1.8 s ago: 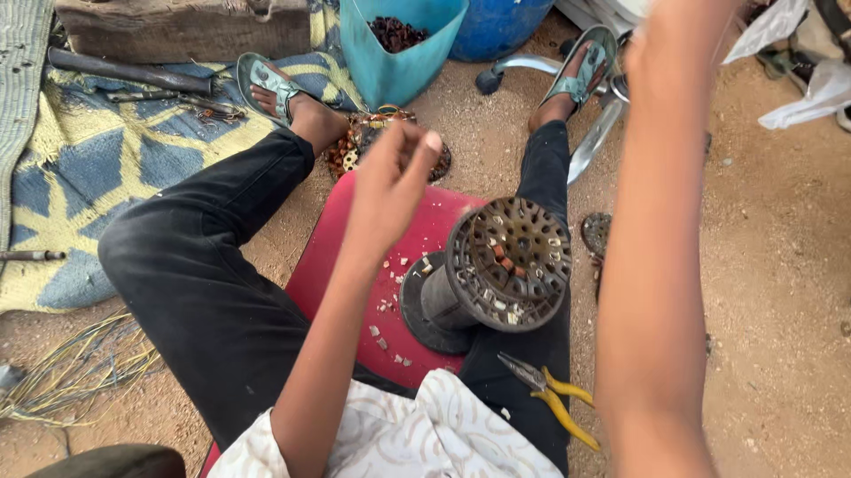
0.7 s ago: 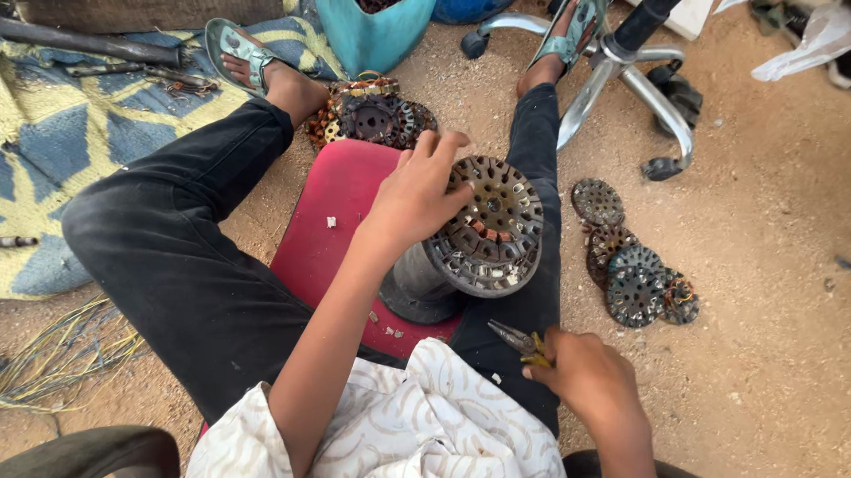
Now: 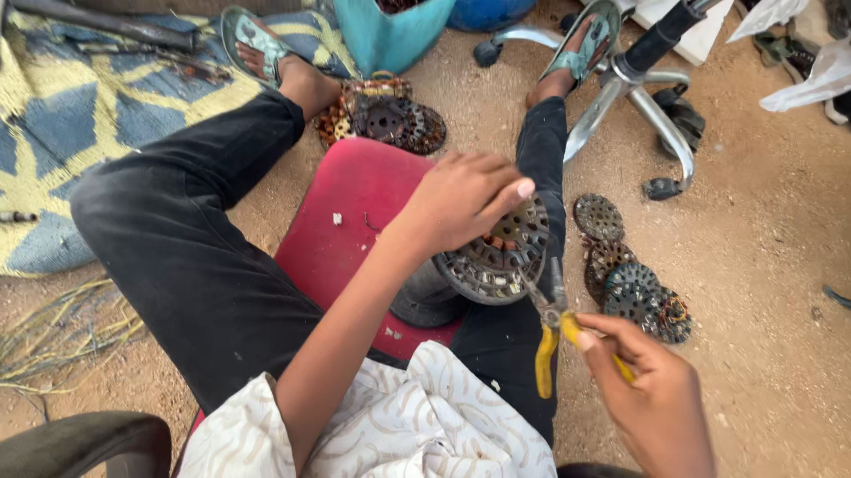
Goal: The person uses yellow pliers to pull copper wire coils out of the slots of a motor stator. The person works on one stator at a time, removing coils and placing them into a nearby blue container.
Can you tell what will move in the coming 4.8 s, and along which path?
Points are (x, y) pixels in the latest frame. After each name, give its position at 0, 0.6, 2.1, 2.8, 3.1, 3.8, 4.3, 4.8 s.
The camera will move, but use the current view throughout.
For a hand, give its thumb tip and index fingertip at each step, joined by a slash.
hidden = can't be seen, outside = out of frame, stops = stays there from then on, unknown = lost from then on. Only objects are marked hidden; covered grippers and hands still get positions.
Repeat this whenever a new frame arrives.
yellow-handled pliers: (558, 325) (542, 298) (526, 300) (509, 289) (512, 292) (491, 301) (505, 284) (486, 279)
brownish slotted motor stator: (508, 223) (505, 224) (507, 224) (505, 226) (491, 210) (498, 213) stops
left hand: (525, 188)/(518, 185) (526, 209)/(518, 201) (529, 197)/(512, 186) (529, 194)/(510, 180) (557, 221)/(542, 201) (450, 124)/(461, 141) (491, 213)/(491, 203) (480, 226)/(487, 215)
right hand: (587, 345)/(579, 321) (564, 306)/(567, 290) (534, 301)/(537, 297) (488, 294)/(511, 312) (490, 294)/(508, 310) (498, 329)/(501, 302) (514, 288)/(512, 279) (483, 289)/(494, 286)

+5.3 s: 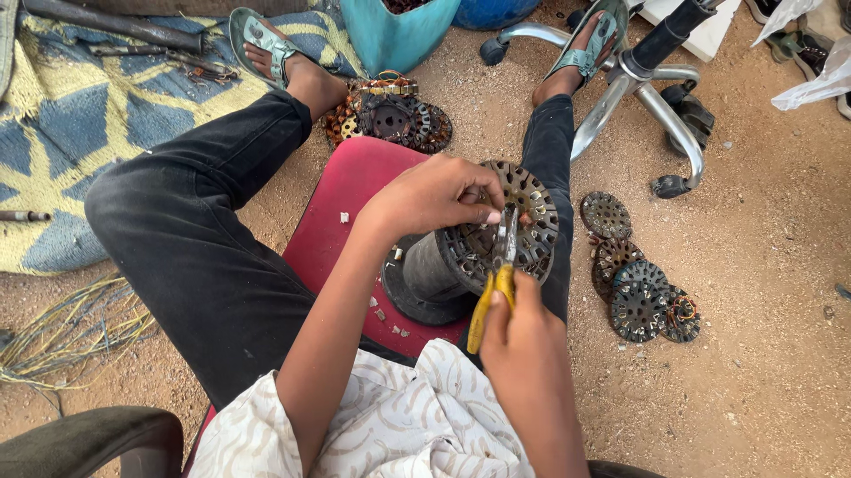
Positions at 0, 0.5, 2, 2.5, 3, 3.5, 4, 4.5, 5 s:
yellow-handled pliers: (499, 279) (529, 351) stops
brownish slotted motor stator: (509, 211) (515, 210) (511, 214) (511, 214) (493, 209) (614, 220) (610, 319) stops
left hand: (496, 218)/(496, 205) (535, 235)/(521, 213) (389, 128)/(397, 132) (337, 90)/(341, 107) (313, 80)/(319, 95) (307, 74)/(311, 83) (249, 54)/(254, 52) (426, 152)/(401, 71) (413, 150)/(402, 78)
right hand: (498, 301)/(507, 284) (532, 367)/(539, 348) unknown

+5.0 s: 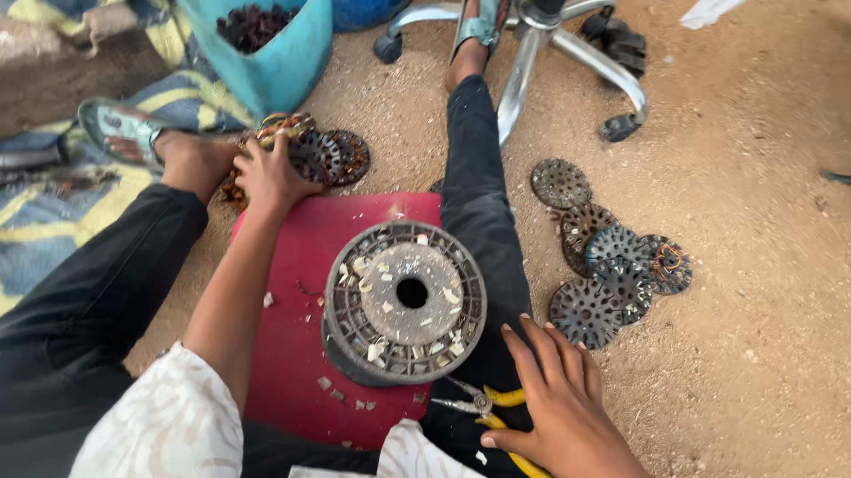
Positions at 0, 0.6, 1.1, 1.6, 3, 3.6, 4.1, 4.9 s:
yellow-handled pliers: (495, 408) (495, 408) (492, 402) (497, 392) (510, 370) (470, 395) (467, 386) (475, 362)
dark motor stator with coils: (282, 154) (268, 134) (310, 129) (407, 273) (436, 266) (422, 262) (419, 268) (426, 279)
left hand: (329, 188)/(287, 117) (291, 121)/(270, 102) (330, 151)/(328, 68) (404, 336)/(438, 215) (430, 322)/(451, 193) (410, 197)/(436, 216) (420, 200)/(432, 215) (423, 212)/(431, 221)
right hand: (487, 443)/(514, 323) (487, 445)/(504, 329) (493, 438)/(513, 382) (509, 401)/(518, 384) (544, 357)/(535, 336) (506, 356)/(504, 332) (494, 340)/(496, 332) (477, 355)/(484, 328)

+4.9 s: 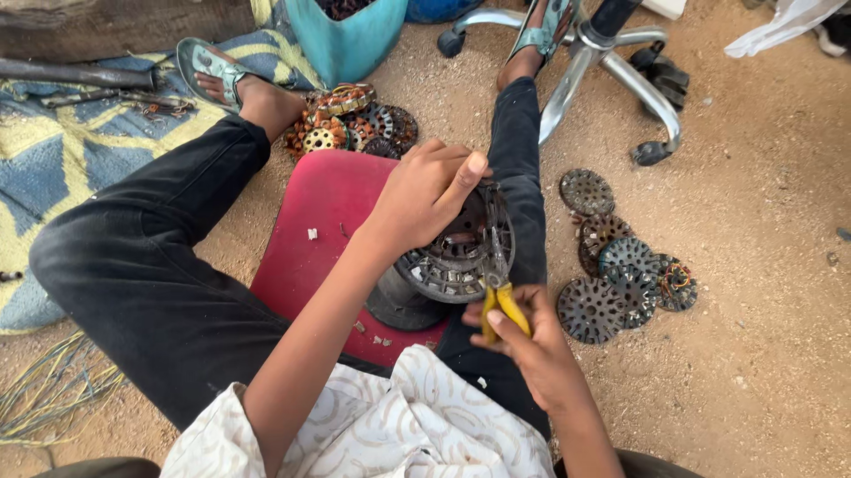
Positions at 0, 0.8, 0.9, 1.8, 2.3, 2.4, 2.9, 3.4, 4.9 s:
yellow-handled pliers: (499, 297) (518, 295) (519, 294) (529, 294) (501, 297) (495, 299) (543, 271) (581, 199) (512, 293)
dark motor stator with coils: (465, 226) (468, 220) (470, 220) (445, 201) (452, 217) (456, 225) (456, 217) (457, 216) (450, 217)
left hand: (481, 159)/(478, 179) (496, 166)/(479, 179) (497, 166)/(480, 180) (527, 267)/(545, 228) (514, 225)/(521, 209) (515, 221)/(519, 204) (523, 242)/(523, 200) (492, 225)/(494, 210) (492, 209)/(504, 195)
right hand: (493, 310)/(501, 293) (504, 311)/(519, 296) (506, 301)/(527, 287) (542, 299)/(512, 299) (518, 311)/(505, 345) (507, 316)/(492, 342) (529, 293)/(516, 284) (511, 211)/(553, 217) (545, 292)/(524, 324)

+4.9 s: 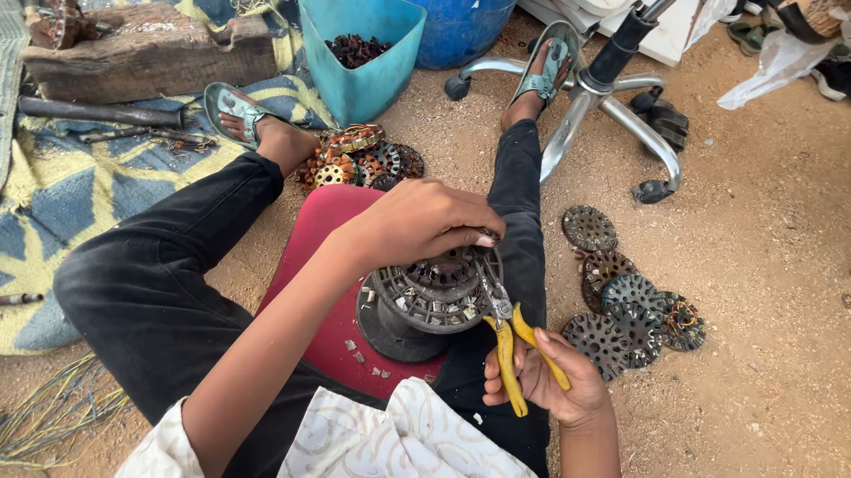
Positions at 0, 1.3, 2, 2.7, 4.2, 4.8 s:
yellow-handled pliers: (509, 328) (504, 316) (513, 317) (515, 334) (498, 314) (491, 317)
dark motor stator with coils: (445, 252) (445, 257) (460, 248) (447, 233) (460, 233) (465, 231)
left hand: (486, 246)/(498, 232) (479, 248)/(493, 237) (466, 304)/(493, 240) (517, 328)/(492, 256) (473, 190)/(457, 184) (469, 188)/(454, 179)
right hand: (542, 328)/(521, 360) (538, 318)/(509, 348) (506, 342)/(498, 340) (506, 349)/(525, 320) (508, 327)/(520, 336) (492, 337)/(514, 347)

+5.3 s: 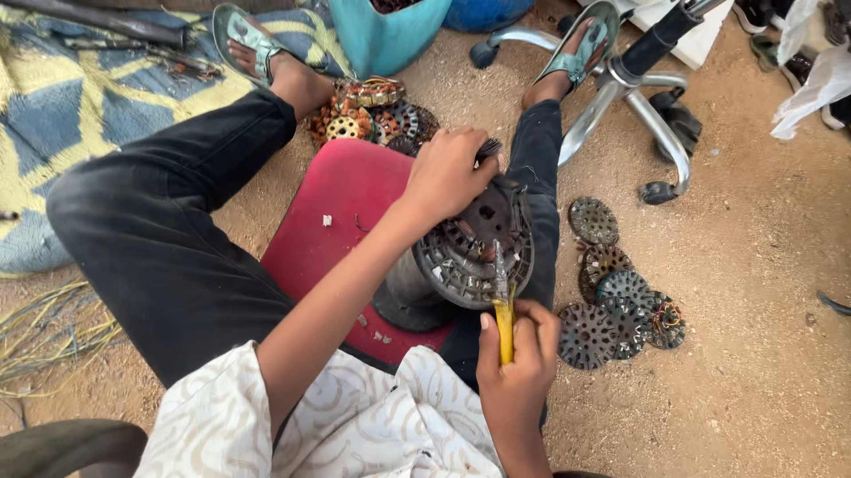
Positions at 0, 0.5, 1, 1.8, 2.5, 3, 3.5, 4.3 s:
yellow-handled pliers: (504, 308) (518, 294) (521, 292) (522, 304) (525, 303) (523, 301) (528, 289) (520, 288)
dark motor stator with coils: (483, 208) (485, 208) (488, 213) (491, 221) (500, 223) stops
left hand: (496, 162)/(481, 152) (495, 164)/(481, 153) (521, 173)/(495, 163) (524, 242)/(497, 222) (547, 192)/(532, 180) (534, 201)/(529, 185) stops
right hand: (487, 318)/(503, 318) (526, 309)/(527, 330) (552, 301)/(529, 330) (550, 303)/(534, 331) (522, 320)/(512, 333) (508, 320)/(524, 330) (550, 291)/(524, 308) (511, 321)/(512, 318)

